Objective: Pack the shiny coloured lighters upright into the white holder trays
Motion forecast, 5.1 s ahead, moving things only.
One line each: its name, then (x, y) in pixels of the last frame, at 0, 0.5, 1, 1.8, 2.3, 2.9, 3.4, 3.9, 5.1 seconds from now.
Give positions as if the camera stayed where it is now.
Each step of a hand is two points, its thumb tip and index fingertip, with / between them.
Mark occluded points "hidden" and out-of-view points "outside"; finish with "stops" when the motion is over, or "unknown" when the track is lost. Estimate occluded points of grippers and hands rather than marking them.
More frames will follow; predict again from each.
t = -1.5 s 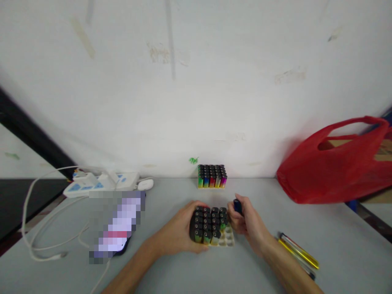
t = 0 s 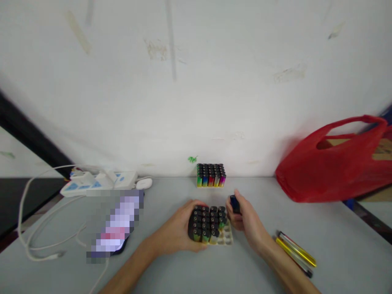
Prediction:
shiny blue lighter: (235, 204) (231, 205) (224, 230) (222, 231) (224, 229) (224, 230) (223, 228) stops
shiny magenta and gold lighter: hidden (278, 265) (278, 265) (278, 265) (278, 265) (278, 265) (278, 265) (278, 265) (238, 205)
right hand: (232, 190)/(231, 212) (227, 201)/(223, 201) (223, 235)/(222, 227) (219, 225)/(224, 226) (228, 230)/(220, 220) (226, 233)/(222, 230) (222, 233)/(218, 225) (251, 221)/(254, 221) (234, 208)/(234, 209)

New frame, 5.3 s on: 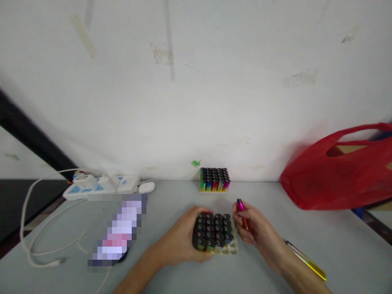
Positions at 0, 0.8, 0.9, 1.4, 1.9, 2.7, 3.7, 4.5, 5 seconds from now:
shiny magenta and gold lighter: (243, 213) (246, 220) (246, 222) (245, 225) (243, 224) hidden (235, 252) (226, 242) (224, 246)
shiny gold lighter: (312, 267) (312, 267) (312, 267) (312, 267) (312, 267) (312, 267) (312, 267) (312, 267) (269, 238)
left hand: (210, 261)/(213, 220) (210, 260)/(213, 213) stops
right hand: (236, 210)/(235, 214) (242, 206)/(244, 230) (242, 206)/(248, 233) (239, 211)/(246, 234) (238, 207)/(245, 235) unknown

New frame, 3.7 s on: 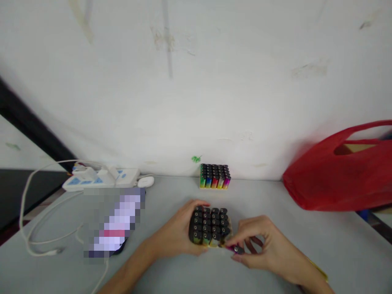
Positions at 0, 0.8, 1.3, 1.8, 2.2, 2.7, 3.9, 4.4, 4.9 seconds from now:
shiny magenta and gold lighter: (233, 248) (224, 238) (221, 242) stops
shiny gold lighter: (322, 273) (322, 273) (274, 240) (250, 224) (238, 215) (230, 209) (249, 240) stops
shiny red and gold lighter: (309, 285) (309, 285) (309, 285) (265, 247) (245, 230) (229, 215) stops
right hand: (229, 256)/(226, 250) (228, 231)/(224, 226) (254, 208)/(253, 209) unknown

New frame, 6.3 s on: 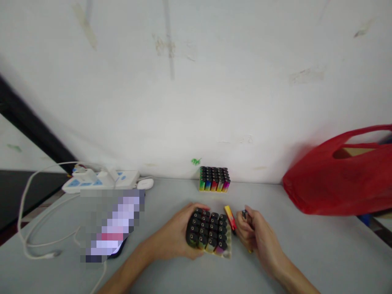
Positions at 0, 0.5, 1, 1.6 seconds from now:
shiny silver and gold lighter: (246, 216) (238, 225) (234, 247) (238, 255)
right hand: (243, 204)/(249, 230) (232, 213)/(232, 226) (229, 253)/(228, 250) (228, 274)/(225, 262)

